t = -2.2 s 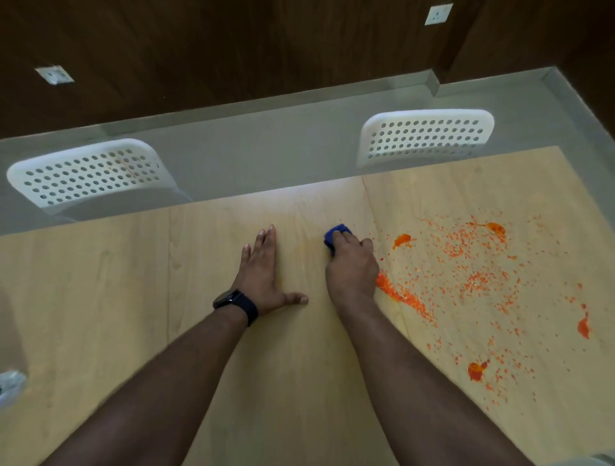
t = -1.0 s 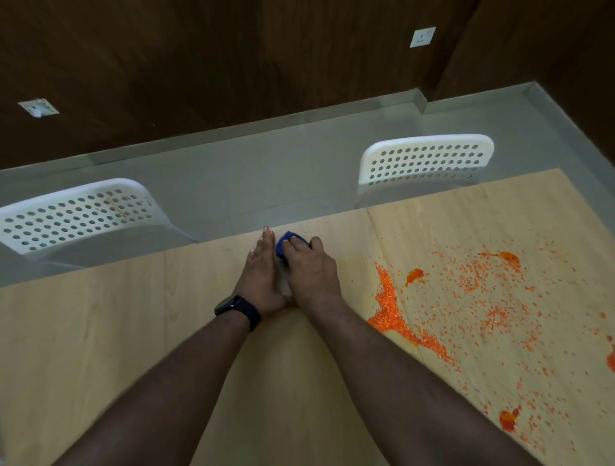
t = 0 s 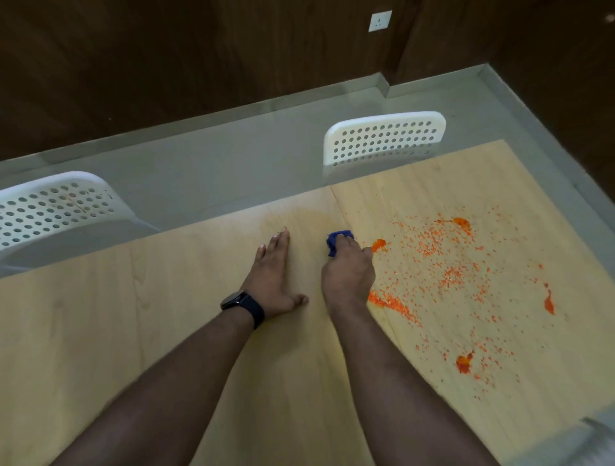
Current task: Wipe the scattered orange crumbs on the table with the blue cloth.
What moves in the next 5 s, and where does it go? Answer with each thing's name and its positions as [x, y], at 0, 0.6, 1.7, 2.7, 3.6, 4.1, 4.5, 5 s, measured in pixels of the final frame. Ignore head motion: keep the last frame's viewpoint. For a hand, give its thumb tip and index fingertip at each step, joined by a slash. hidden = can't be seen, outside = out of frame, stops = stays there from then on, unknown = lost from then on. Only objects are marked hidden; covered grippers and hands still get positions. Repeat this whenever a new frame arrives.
blue cloth: [338, 240] [311, 283] [405, 281] [354, 250] [368, 208] [360, 201] [409, 202] [412, 252]
orange crumbs: [415, 283] [416, 286] [434, 269] [435, 263] [435, 263] [435, 263] [462, 265] [450, 253]
left hand: [311, 296]/[284, 228] [320, 315]/[297, 250] [366, 317]/[332, 254] [355, 271]/[325, 209] [358, 263]/[318, 195] [366, 259]/[328, 191] [366, 261]/[342, 199] [382, 298]/[357, 235]
right hand: [343, 258]/[345, 234] [315, 299]/[316, 271] [421, 301]/[410, 272] [361, 269]/[352, 245] [382, 222]/[370, 205] [372, 208]/[363, 195] [424, 222]/[415, 198] [424, 268]/[415, 246]

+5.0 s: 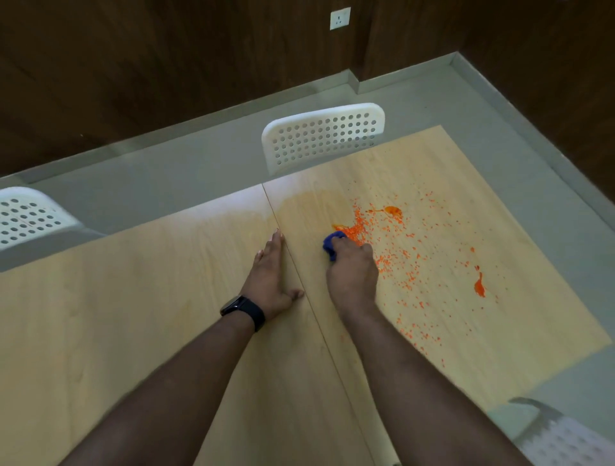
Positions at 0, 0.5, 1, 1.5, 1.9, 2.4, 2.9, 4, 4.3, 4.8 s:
blue cloth: [333, 243] [311, 326] [332, 351] [370, 348] [390, 405] [420, 417] [435, 358] [488, 326] [507, 338] [508, 288]
orange crumbs: [380, 242] [378, 259] stops
left hand: [305, 292]/[277, 230] [313, 345]/[292, 276] [338, 397]/[301, 322] [351, 406]/[316, 342] [396, 427]/[337, 372] [431, 423]/[362, 365] [440, 408]/[386, 356] [501, 364]/[440, 342] [510, 356]/[453, 333] [526, 325]/[469, 323]
right hand: [345, 258]/[338, 237] [321, 339]/[308, 314] [349, 377]/[333, 341] [394, 368]/[371, 339] [415, 422]/[387, 399] [449, 440]/[422, 418] [469, 368]/[434, 348] [512, 330]/[490, 322] [535, 343]/[511, 332] [537, 285]/[503, 286]

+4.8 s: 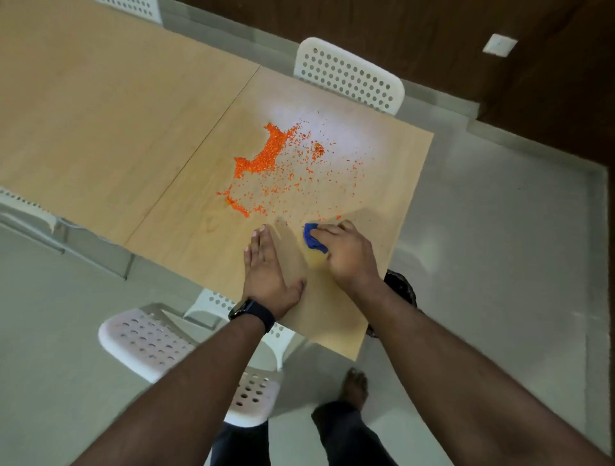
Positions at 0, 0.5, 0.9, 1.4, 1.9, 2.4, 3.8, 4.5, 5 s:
blue cloth: [313, 236] [347, 271] [354, 260] [355, 211] [373, 212] [395, 197] [400, 152] [376, 102] [363, 106]
left hand: [304, 279]/[262, 229] [328, 284]/[284, 246] [347, 279]/[298, 242] [370, 249]/[308, 232] [378, 235]/[320, 228] [382, 205]/[329, 200] [390, 172]/[351, 168] [376, 142]/[336, 149] [375, 140]/[331, 150]
right hand: [333, 251]/[317, 238] [371, 280]/[349, 272] [383, 271]/[358, 260] [379, 211]/[357, 209] [395, 211]/[374, 215] [416, 195]/[395, 202] [412, 153]/[401, 151] [388, 99]/[368, 93] [374, 110]/[357, 102]

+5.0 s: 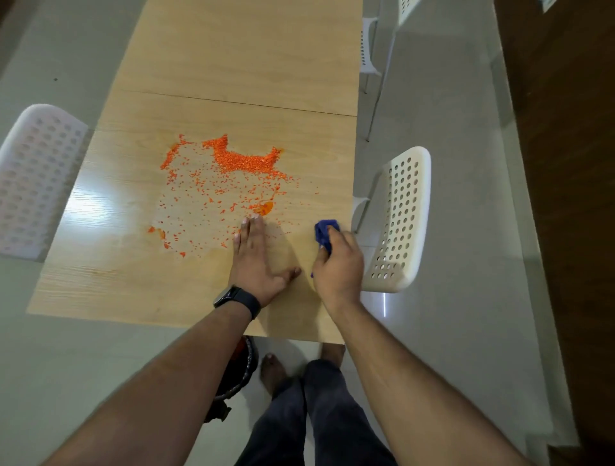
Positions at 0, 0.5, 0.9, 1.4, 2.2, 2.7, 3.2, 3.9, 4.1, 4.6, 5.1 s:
blue cloth: [326, 233] [330, 226] [298, 218] [281, 188] [257, 174] [259, 136] [252, 130] [226, 112] [205, 131] [187, 115] [185, 171]
orange crumbs: [236, 173] [236, 173] [236, 173] [234, 171] [227, 163] [232, 166] [224, 182] [224, 182] [219, 185] [221, 188] [225, 192]
left hand: [297, 267]/[254, 217] [297, 264]/[253, 206] [291, 262]/[253, 199] [280, 238]/[240, 189] [275, 212]/[218, 175] [260, 189]/[199, 166] [227, 190]/[178, 180] [205, 191]/[159, 180] [205, 191]/[158, 180] [198, 195]/[152, 181] [199, 195]/[151, 183]
right hand: [325, 249]/[330, 226] [330, 243]/[335, 222] [304, 223]/[301, 201] [286, 198]/[285, 177] [268, 178]/[257, 162] [272, 148]/[262, 131] [267, 138]/[254, 119] [244, 118]/[227, 104] [228, 138]/[205, 124] [205, 117]/[181, 107] [207, 165]/[179, 167]

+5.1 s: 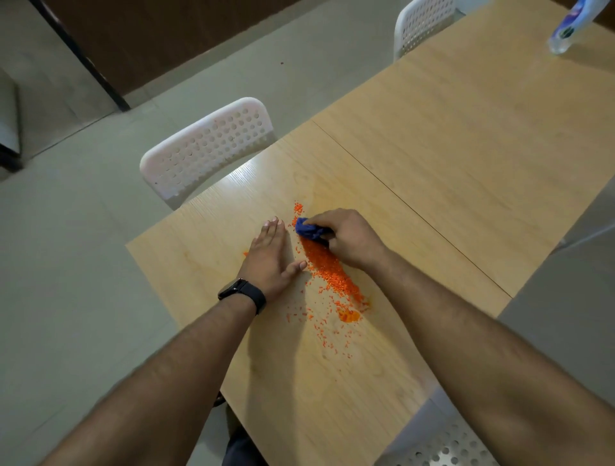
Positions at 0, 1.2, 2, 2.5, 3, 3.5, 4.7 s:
blue cloth: [311, 231] [322, 256] [326, 285] [383, 309] [348, 314] [313, 309] [336, 312]
orange crumbs: [328, 269] [312, 282] [308, 293] [309, 295] [309, 295] [297, 289] [278, 295]
left hand: [305, 258]/[279, 218] [320, 336]/[271, 258] [316, 357]/[278, 266] [307, 362]/[270, 267] [295, 362]/[263, 266] [279, 349]/[259, 259] [262, 351]/[245, 252]
right hand: [332, 239]/[309, 223] [343, 273]/[323, 250] [343, 311]/[329, 275] [386, 335]/[387, 303] [353, 327]/[357, 301] [300, 323]/[318, 304] [337, 325]/[348, 302]

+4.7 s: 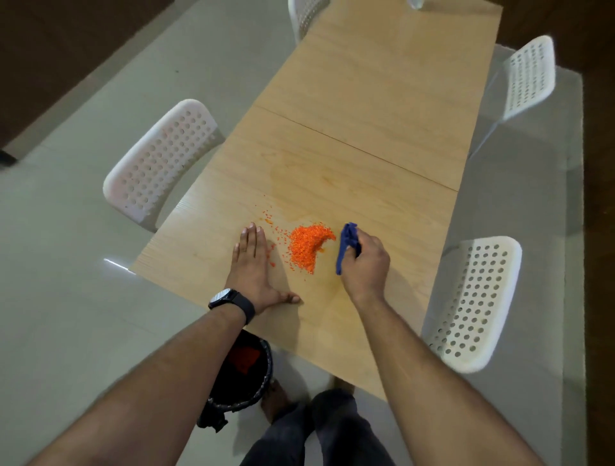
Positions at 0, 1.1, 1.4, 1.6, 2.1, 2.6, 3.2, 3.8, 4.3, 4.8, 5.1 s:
blue cloth: [348, 243] [255, 217] [250, 207] [238, 217] [266, 251] [277, 247] [298, 219] [328, 227] [326, 253] [318, 302] [343, 275]
orange crumbs: [307, 244] [307, 244] [307, 244] [307, 244] [307, 251] [305, 255] [301, 253] stops
left hand: [305, 297]/[253, 227] [297, 278]/[233, 228] [295, 278]/[222, 243] [294, 278]/[216, 253] [296, 285]/[224, 265] [294, 286]/[245, 255] [294, 288]/[250, 257] [292, 289]/[250, 261] [290, 295]/[253, 266] [274, 348]/[250, 321] [325, 320]/[277, 277]
right hand: [354, 251]/[354, 232] [277, 216]/[252, 215] [278, 204]/[247, 202] [261, 214]/[235, 216] [287, 236]/[262, 248] [301, 235]/[274, 244] [318, 222]/[294, 213] [345, 234]/[327, 217] [335, 252]/[324, 244] [320, 307]/[321, 282] [343, 276]/[344, 257]

